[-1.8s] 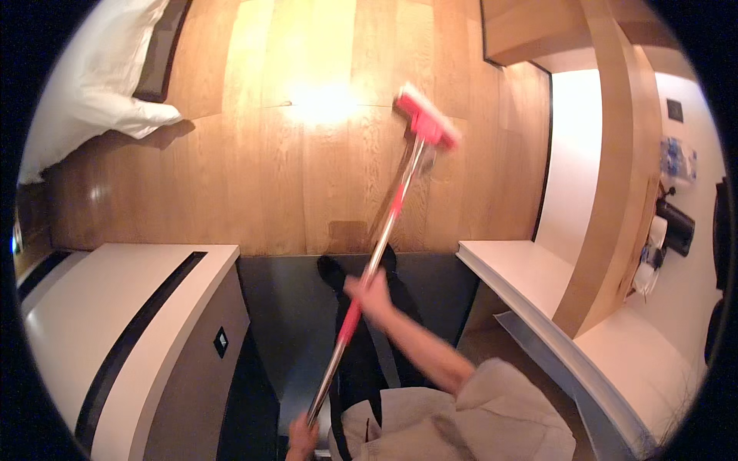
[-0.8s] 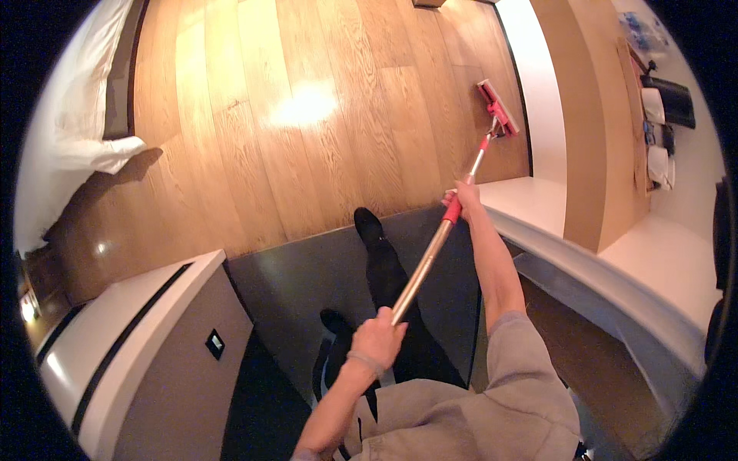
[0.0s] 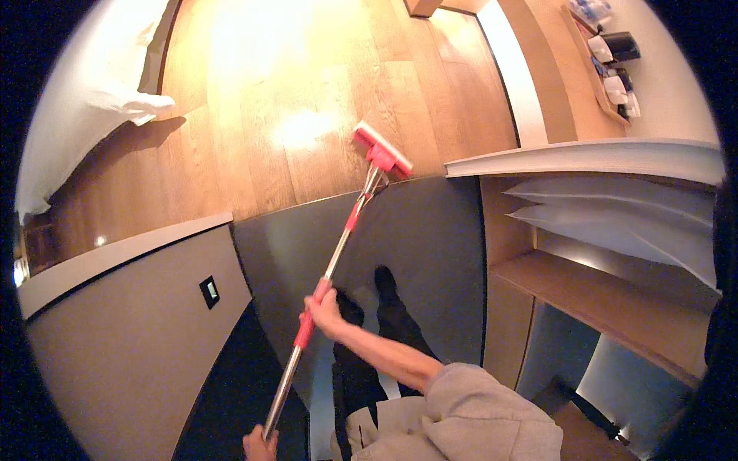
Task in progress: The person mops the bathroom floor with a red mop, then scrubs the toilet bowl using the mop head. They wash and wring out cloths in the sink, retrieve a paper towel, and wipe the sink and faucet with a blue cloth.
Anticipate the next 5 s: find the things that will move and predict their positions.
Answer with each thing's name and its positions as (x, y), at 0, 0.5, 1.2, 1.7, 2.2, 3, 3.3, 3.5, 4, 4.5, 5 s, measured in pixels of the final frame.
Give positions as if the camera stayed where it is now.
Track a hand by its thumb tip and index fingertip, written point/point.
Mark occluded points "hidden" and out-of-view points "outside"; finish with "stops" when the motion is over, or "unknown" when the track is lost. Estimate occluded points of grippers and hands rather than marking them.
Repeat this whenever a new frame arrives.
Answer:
red sponge mop with metal handle: (307, 327) (431, 168) (299, 400) (331, 413) outside (377, 445) outside outside (407, 447) outside outside
left hand: (276, 434)/(268, 431) (357, 238)/(345, 226) outside outside outside outside outside outside outside outside outside
right hand: (306, 298)/(319, 291) (432, 157)/(436, 156) (290, 373)/(297, 358) (318, 384)/(319, 376) (387, 455)/(385, 444) (376, 447)/(376, 441) outside outside/(388, 460) (400, 453)/(404, 447) outside outside

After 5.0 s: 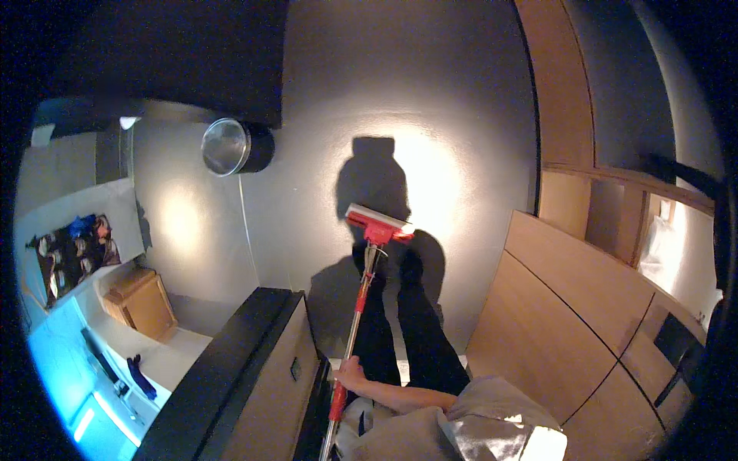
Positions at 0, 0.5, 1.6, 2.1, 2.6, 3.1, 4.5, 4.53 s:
red sponge mop with metal handle: (339, 399) (338, 299) (395, 451) (402, 410) outside (173, 448) (101, 259) (100, 264)
left hand: outside (363, 405)/(358, 408) outside outside outside unknown
right hand: (332, 370)/(347, 363) (330, 263)/(332, 250) (384, 438)/(390, 428) (403, 381)/(410, 372) (321, 422)/(323, 421) (187, 389)/(197, 399) (134, 251)/(136, 250) (132, 255)/(136, 254)

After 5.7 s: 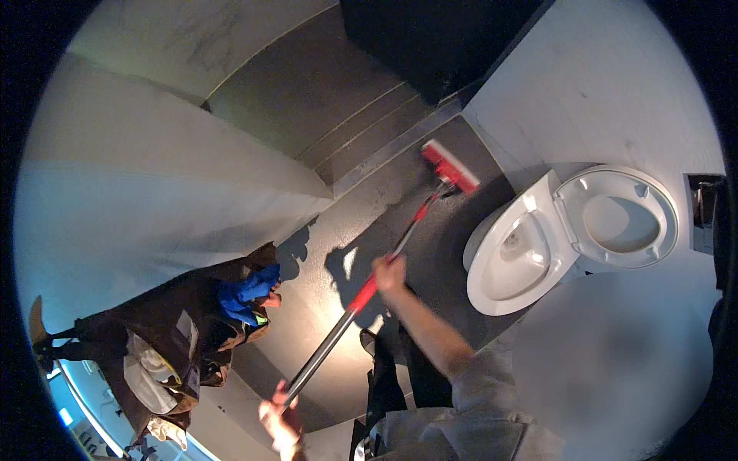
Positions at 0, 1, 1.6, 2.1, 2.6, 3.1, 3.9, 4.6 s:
red sponge mop with metal handle: (364, 294) (349, 339) (303, 407) outside hidden (650, 296) (673, 287) (678, 283)
left hand: (272, 412)/(283, 415) (260, 455)/(266, 450) outside unknown
right hand: (377, 261)/(383, 260) (359, 300)/(367, 296) (309, 365)/(312, 372) (425, 446)/(418, 424) (705, 300)/(698, 311) (644, 266)/(637, 272) (671, 272)/(670, 280) (686, 279)/(684, 282)

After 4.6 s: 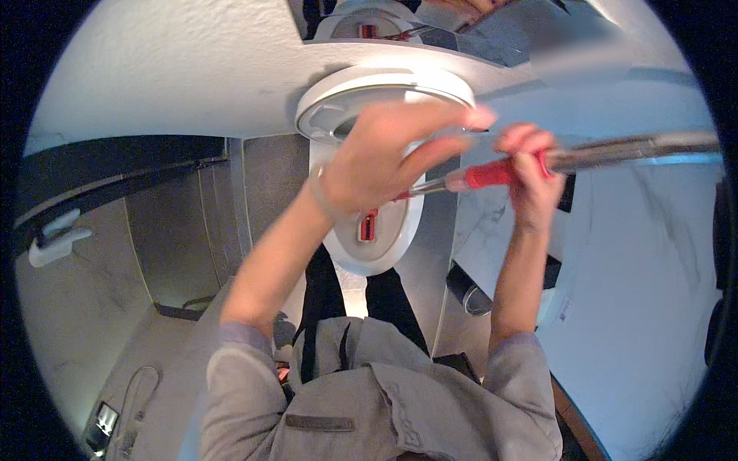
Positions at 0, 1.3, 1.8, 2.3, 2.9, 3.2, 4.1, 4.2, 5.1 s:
red sponge mop with metal handle: (502, 173) (461, 197) (460, 253) (438, 278) (488, 311) (570, 285) (523, 399) (525, 379) (509, 350)
left hand: (450, 132)/(457, 111) (339, 187)/(347, 201) (352, 197)/(359, 209) (363, 221)/(370, 231) (408, 222)/(405, 214) (445, 253)/(436, 246) (435, 367)/(437, 358) (429, 366)/(430, 358) (298, 377)/(291, 375)
right hand: (522, 147)/(524, 150) (566, 183)/(549, 190) (541, 282)/(531, 286) (526, 314)/(516, 321) (597, 338)/(585, 331) (584, 411)/(638, 331) (509, 374)/(514, 375) (507, 359)/(511, 361) (464, 291)/(472, 290)

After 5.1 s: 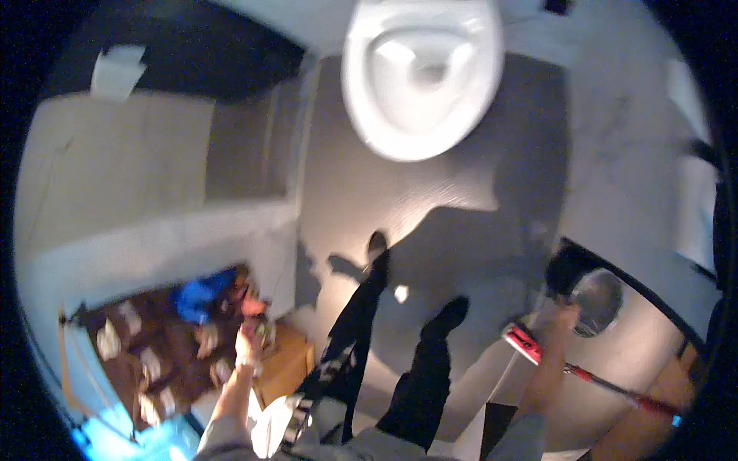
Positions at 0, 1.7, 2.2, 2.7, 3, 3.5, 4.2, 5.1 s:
small round black trash bin: (588, 297) (557, 124) (557, 124) (557, 124) (557, 124) (557, 124) hidden hidden
reddish-brown cloth: (253, 307) (304, 98) (491, 149) (323, 265) (289, 302) (270, 300) (243, 296) (243, 296)
bright blue cloth: (202, 295) (202, 295) (202, 295) (202, 295) (202, 295) (200, 295) (128, 454) outside
left hand: (265, 331)/(258, 324) (229, 123)/(243, 119) (248, 231)/(258, 233) (262, 314)/(254, 311) (282, 302)/(278, 299) (184, 312)/(175, 307) outside/(127, 451) outside
right hand: (568, 302)/(580, 305) (289, 72)/(268, 52) (483, 151)/(489, 114) (298, 256)/(302, 243) (232, 292)/(239, 289) (216, 298)/(213, 287) (146, 444)/(152, 444) outside

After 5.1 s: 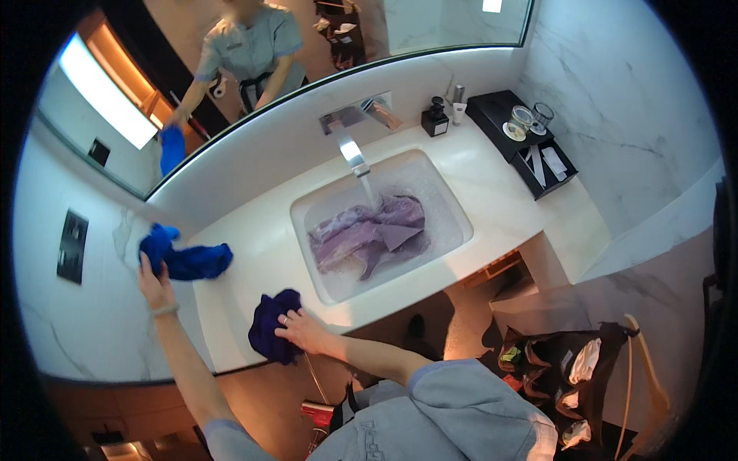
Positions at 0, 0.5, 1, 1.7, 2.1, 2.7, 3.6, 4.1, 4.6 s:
bright blue cloth: (181, 257) (198, 288) (294, 269) (493, 202) stops
dark purple cloth: (274, 326) (383, 257) (405, 231) (405, 231) (405, 231) (405, 231) (405, 231) (406, 238) (399, 244)
left hand: (143, 259)/(147, 252) (163, 306)/(162, 304) (240, 215)/(264, 201) (505, 178)/(510, 168) (522, 180)/(522, 177) (524, 180)/(523, 177) (405, 241)/(404, 232) (401, 263)/(381, 240) (387, 257)/(378, 246)
right hand: (295, 346)/(279, 332) (395, 256)/(386, 238) (356, 298)/(327, 285) (535, 178)/(543, 175) (542, 181)/(542, 175) (539, 183)/(541, 174) (451, 174)/(448, 164) (402, 202)/(401, 198) (392, 180)/(391, 170)

